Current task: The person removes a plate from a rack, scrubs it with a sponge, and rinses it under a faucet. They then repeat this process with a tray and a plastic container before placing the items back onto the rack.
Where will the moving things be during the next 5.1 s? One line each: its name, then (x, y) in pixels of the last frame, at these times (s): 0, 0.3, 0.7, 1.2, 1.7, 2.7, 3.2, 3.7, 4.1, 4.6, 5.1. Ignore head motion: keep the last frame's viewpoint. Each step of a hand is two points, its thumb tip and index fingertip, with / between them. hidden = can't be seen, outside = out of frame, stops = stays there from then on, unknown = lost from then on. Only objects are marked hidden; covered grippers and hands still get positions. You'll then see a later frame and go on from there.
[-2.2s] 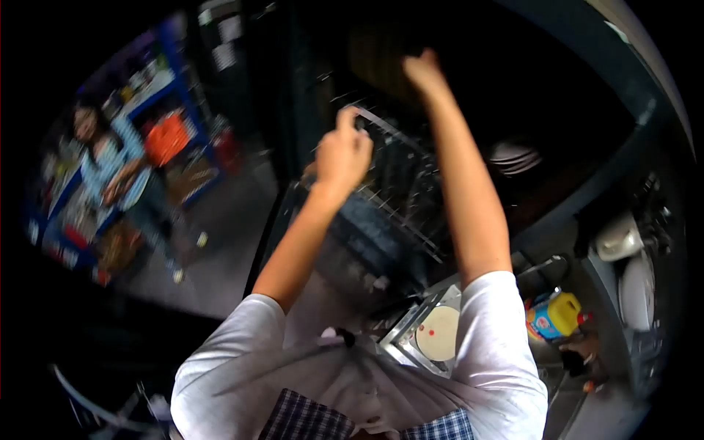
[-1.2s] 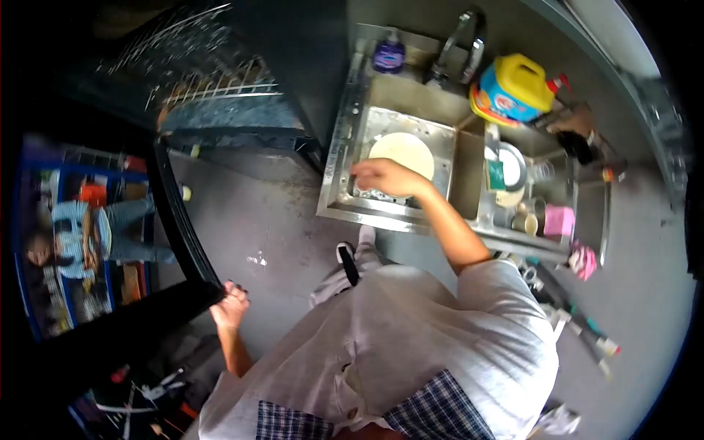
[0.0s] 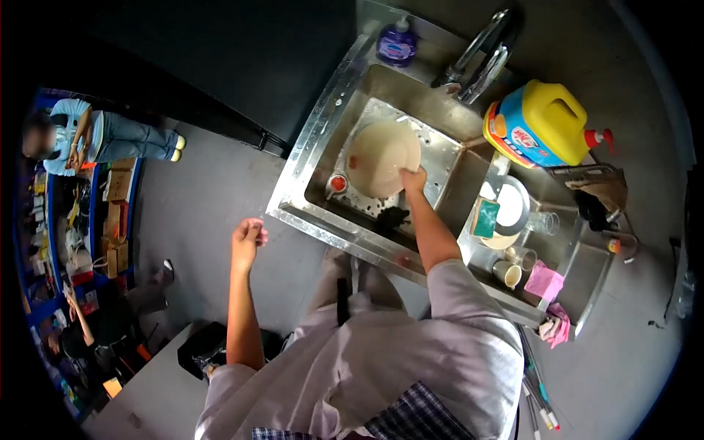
large cream plate with red sticker: (384, 158) (414, 161) (420, 154) (404, 149) (416, 155) (404, 156) (418, 174) (439, 190) (470, 214) (478, 214) (478, 215)
green and yellow sponge: (485, 218) (485, 218) (485, 218) (485, 218) (485, 218) (486, 216) (486, 215) (509, 253) (492, 218) (469, 201) (481, 228)
left hand: (256, 225)/(261, 223) (346, 181)/(347, 175) (384, 152)/(391, 150) (378, 153)/(380, 143) (384, 155)/(385, 147) (378, 164)/(379, 151) (390, 182)/(390, 170) (413, 206)/(414, 196) (447, 221)/(451, 208) (454, 200)/(448, 196) (455, 199)/(452, 199)
right hand: (402, 166)/(405, 161) (438, 171)/(441, 167) (454, 170)/(459, 159) (442, 97)/(442, 91) (402, 165)/(412, 139) (446, 84)/(449, 85) (483, 223)/(499, 210) (522, 256)/(513, 244) (489, 234)/(502, 215) (468, 215)/(480, 196) (471, 242)/(490, 227)

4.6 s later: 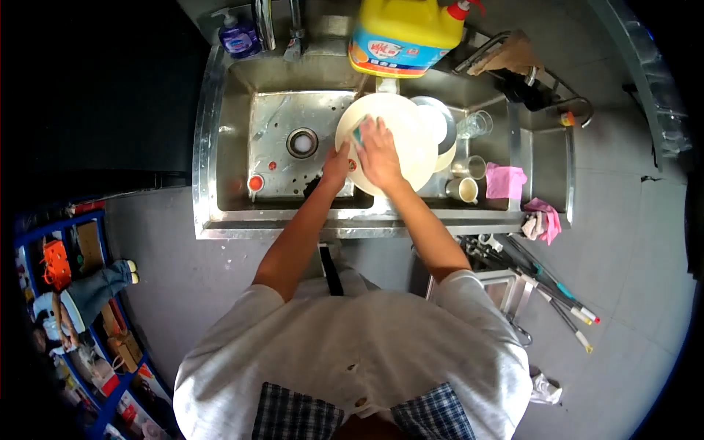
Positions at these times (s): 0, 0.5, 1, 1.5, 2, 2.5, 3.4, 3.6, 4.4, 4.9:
large cream plate with red sticker: (386, 144) (384, 145) (384, 145) (386, 145) (385, 143) (388, 142) (386, 143) (378, 145) (306, 136) (323, 141)
green and yellow sponge: (361, 135) (389, 153) (422, 128) (397, 134) (420, 137) (418, 144) (431, 142) (432, 142) (365, 131) (344, 90)
left hand: (349, 143)/(346, 142) (346, 141)/(348, 142) (345, 139)/(351, 139) (328, 133)/(352, 135) (357, 143)/(357, 140) (359, 133)/(353, 125) (361, 132)/(357, 126) (351, 136)/(350, 129) (269, 155)/(268, 145) (291, 162)/(299, 156)
right hand: (363, 149)/(365, 124) (384, 174)/(397, 150) (414, 141)/(431, 121) (395, 152)/(410, 129) (420, 150)/(434, 131) (417, 160)/(425, 141) (426, 156)/(435, 140) (426, 155)/(436, 136) (368, 110)/(355, 100) (369, 89)/(350, 73)

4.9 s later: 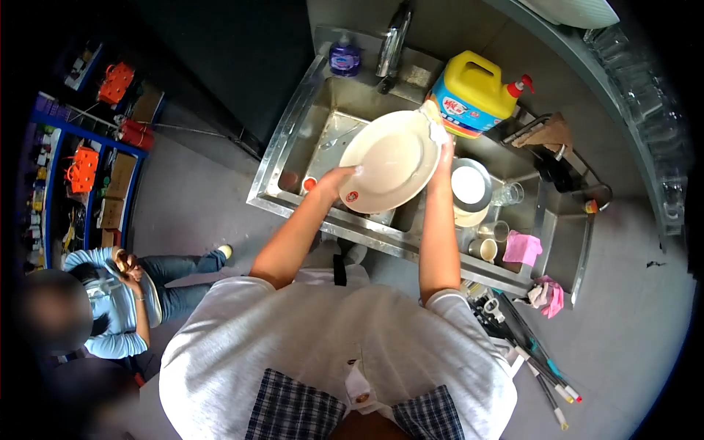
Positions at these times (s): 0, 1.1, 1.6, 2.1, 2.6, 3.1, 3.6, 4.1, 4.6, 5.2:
large cream plate with red sticker: (389, 161) (400, 161) (370, 173) (369, 161) (371, 149) (371, 144) (387, 132) (381, 144) (377, 143) (381, 136)
green and yellow sponge: (432, 115) hidden (415, 161) (374, 128) (354, 151) (419, 148) (367, 162) (370, 178) stops
left hand: (360, 167)/(366, 167) (391, 174)/(394, 179) (362, 159)/(365, 153) (334, 160)/(339, 155) (334, 151)/(337, 145) (332, 143)/(338, 140) (343, 135)/(357, 131) (346, 139)/(352, 136) (351, 140)/(356, 137) (361, 157)/(362, 142)
right hand: (440, 128)/(429, 113) (431, 150)/(422, 138) (409, 154)/(408, 160) (363, 139)/(373, 115) (355, 166)/(354, 135) (407, 162)/(422, 138) (372, 162)/(379, 135) (415, 162)/(412, 153) (407, 159)/(401, 153) (408, 159)/(405, 150)

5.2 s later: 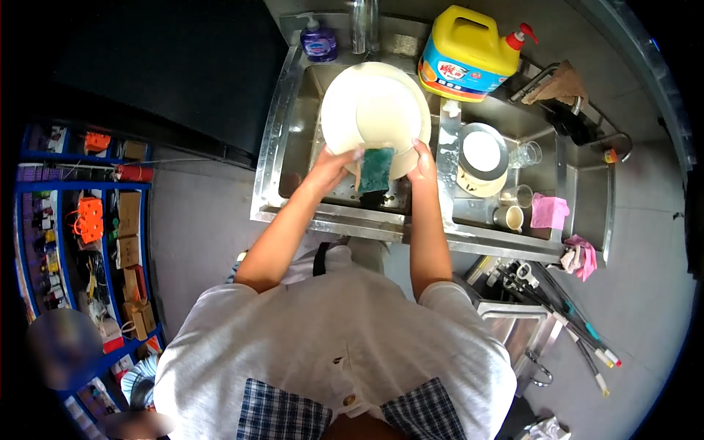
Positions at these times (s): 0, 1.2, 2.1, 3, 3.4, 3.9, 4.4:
large cream plate with red sticker: (376, 120) (445, 172) (444, 169) (444, 168) (444, 168) (419, 156) (370, 119)
green and yellow sponge: (375, 169) (434, 204) (445, 184) (475, 170) (357, 169) (335, 180) (335, 180)
left hand: (358, 149)/(356, 132) (417, 187)/(419, 177) (436, 197)/(434, 165) (462, 181)/(469, 162) (372, 173)/(362, 167) (376, 146)/(383, 145) (339, 107)/(342, 115)
right hand: (413, 139)/(407, 130) (477, 195)/(473, 185) (475, 168)/(474, 159) (475, 167)/(473, 155) (475, 167)/(473, 155) (444, 145)/(445, 130) (372, 99)/(380, 81)

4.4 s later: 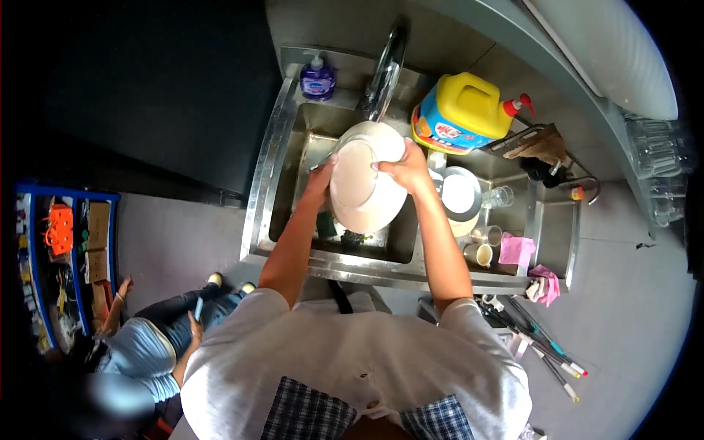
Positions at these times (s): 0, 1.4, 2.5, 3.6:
large cream plate with red sticker: (368, 176) (341, 157) (367, 175) (312, 177)
left hand: (336, 157)/(336, 162) (304, 156)/(300, 151) (329, 167)/(333, 174) (289, 184)/(287, 177)
right hand: (379, 164)/(386, 144) (369, 130)/(372, 104) (375, 156)/(376, 149) (339, 150)/(348, 140)

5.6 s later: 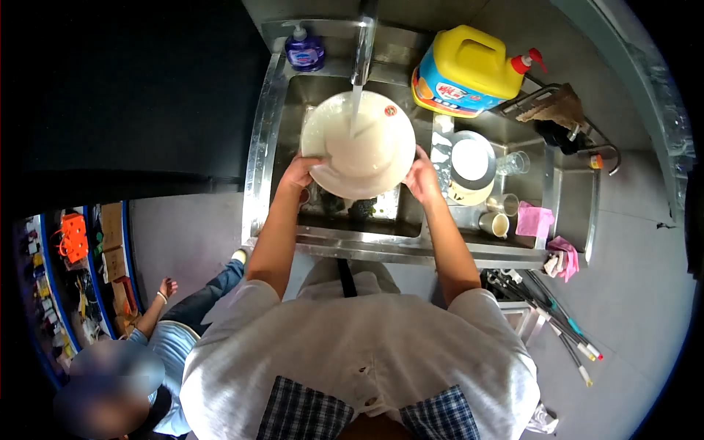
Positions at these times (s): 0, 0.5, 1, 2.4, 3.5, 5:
large cream plate with red sticker: (357, 144) (335, 153) (334, 154) (359, 155) (362, 153) (351, 144)
steel wool scrubber: (362, 208) (362, 208) (400, 165) (338, 145) (385, 169) (380, 206)
left hand: (323, 160)/(325, 143) (312, 171)/(311, 161) (310, 171)/(310, 162) (323, 162)/(328, 159) (334, 164)/(335, 157) (346, 158)/(340, 136)
right hand: (410, 159)/(408, 141) (372, 190)/(370, 179) (390, 170)/(394, 172) (345, 157)/(344, 142) (383, 173)/(387, 157) (375, 159)/(376, 153)

